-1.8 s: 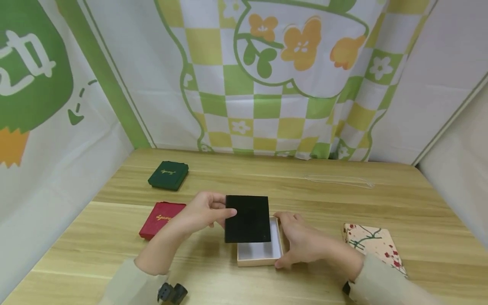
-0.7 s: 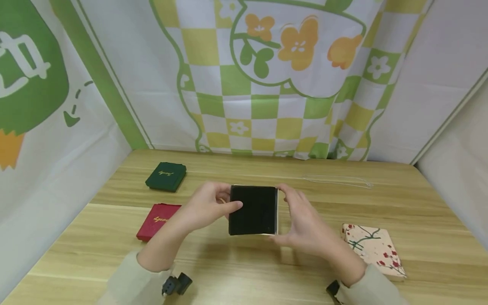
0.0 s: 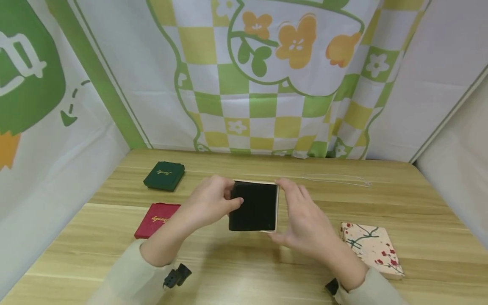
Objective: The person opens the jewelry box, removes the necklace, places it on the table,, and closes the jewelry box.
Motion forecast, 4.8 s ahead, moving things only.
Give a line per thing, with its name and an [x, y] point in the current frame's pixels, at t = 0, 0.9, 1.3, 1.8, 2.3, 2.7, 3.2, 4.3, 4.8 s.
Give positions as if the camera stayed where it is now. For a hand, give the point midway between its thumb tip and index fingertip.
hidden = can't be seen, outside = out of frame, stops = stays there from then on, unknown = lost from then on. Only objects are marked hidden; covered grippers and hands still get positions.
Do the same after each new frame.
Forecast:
plain black foam insert: [253, 207] [262, 194] [262, 195] [260, 200] [260, 202] [272, 198] [274, 200] [270, 196] [269, 196]
cream jewelry box base: [255, 208] [264, 196] [263, 197] [260, 201] [260, 203] [273, 199] [275, 200] [271, 197] [271, 196]
floral cream box lid: [372, 248] [372, 248] [372, 248] [372, 248] [372, 248] [372, 248] [372, 248] [372, 248] [362, 246]
left hand: [229, 201] [239, 180] [242, 197] [239, 185] [238, 186] [249, 189] [248, 196] stops
right hand: [266, 206] [274, 199] [274, 199] [273, 202] [274, 203] [284, 198] [287, 198] [344, 232] [345, 245]

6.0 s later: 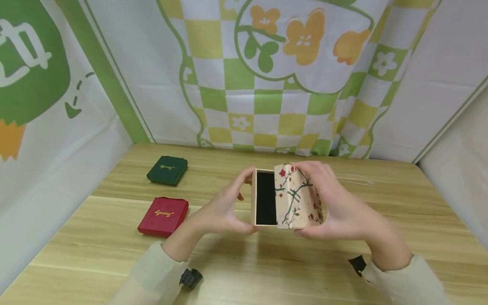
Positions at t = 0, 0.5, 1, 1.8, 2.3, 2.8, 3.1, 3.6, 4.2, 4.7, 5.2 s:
cream jewelry box base: [268, 198] [256, 199] hidden hidden hidden hidden hidden hidden hidden hidden hidden
floral cream box lid: [298, 197] [283, 195] [278, 194] [278, 191] [277, 192] [275, 190] [277, 189] [278, 190] [277, 161] [279, 160] [278, 167]
left hand: [253, 197] [254, 197] [254, 197] [256, 196] [256, 194] [253, 190] [255, 176] [251, 176] [252, 156] [257, 154] [258, 162]
right hand: [285, 198] [270, 195] [267, 195] [264, 191] [263, 192] [264, 191] [264, 190] [287, 167] [287, 151] [285, 156] [284, 164]

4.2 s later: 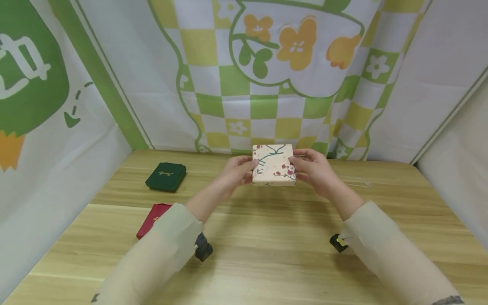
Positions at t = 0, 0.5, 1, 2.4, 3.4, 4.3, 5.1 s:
red box lid with gold lettering: [154, 219] [154, 219] [154, 219] [154, 219] [162, 221] [172, 215] [222, 208]
left hand: [249, 160] [255, 158] [256, 166] [172, 189] [153, 217] [161, 213] [202, 206]
right hand: [284, 155] [283, 159] [281, 167] [218, 183] [172, 223] [181, 218] [227, 208]

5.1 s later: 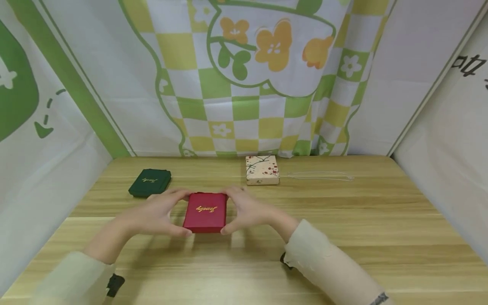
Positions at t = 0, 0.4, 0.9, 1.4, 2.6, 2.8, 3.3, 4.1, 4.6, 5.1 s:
red box lid with gold lettering: [206, 210] [236, 210] [263, 209] [264, 206] [269, 203] [269, 201] [270, 203] [269, 201] [267, 205] [267, 205]
left hand: [188, 210] [215, 209] [242, 208] [245, 208] [249, 207] [248, 204] [249, 206] stops
right hand: [214, 210] [242, 210] [267, 210] [269, 207] [265, 205] [265, 203] [265, 204] [251, 203] [245, 210] [248, 215]

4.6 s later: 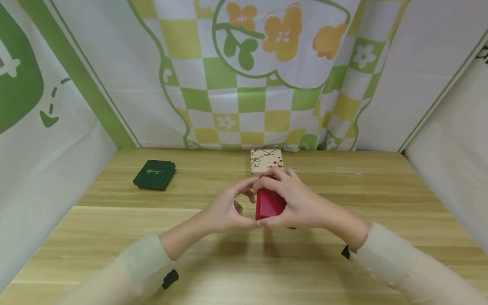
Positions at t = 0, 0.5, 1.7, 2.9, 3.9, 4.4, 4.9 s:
red box lid with gold lettering: [271, 202] [271, 202] [271, 195] [340, 211] [358, 238] stops
red jewelry box base: hidden hidden [252, 207] [265, 197] [269, 197] [271, 200] [272, 201]
left hand: [257, 200] [256, 201] [250, 197] [243, 199] [246, 200] [249, 199] [253, 202]
right hand: [249, 206] [251, 211] [261, 195] [324, 211] [307, 207] [278, 198] [273, 196]

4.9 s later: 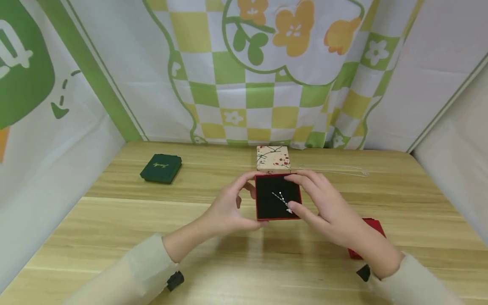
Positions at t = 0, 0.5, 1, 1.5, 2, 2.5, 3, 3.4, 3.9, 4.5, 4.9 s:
red jewelry box base: [278, 197] [279, 201] [283, 207] [283, 210] [281, 212] [281, 214] [277, 209] [273, 210] [275, 223] [272, 232] [269, 234]
black necklace display pad: [278, 197] [278, 201] [282, 206] [283, 209] [281, 211] [282, 211] [278, 205] [273, 204] [277, 202] [283, 196] [293, 186]
silver butterfly necklace: [284, 203] [286, 207] [290, 214] [289, 218] [288, 220] [288, 221] [283, 214] [277, 213] [279, 212] [285, 206] [294, 198]
left hand: [259, 198] [262, 202] [265, 207] [265, 211] [264, 211] [263, 212] [259, 205] [256, 204] [258, 212] [255, 227] [255, 231]
right hand: [280, 193] [285, 194] [287, 201] [287, 200] [284, 201] [285, 198] [282, 193] [277, 191] [281, 189] [289, 182] [299, 172]

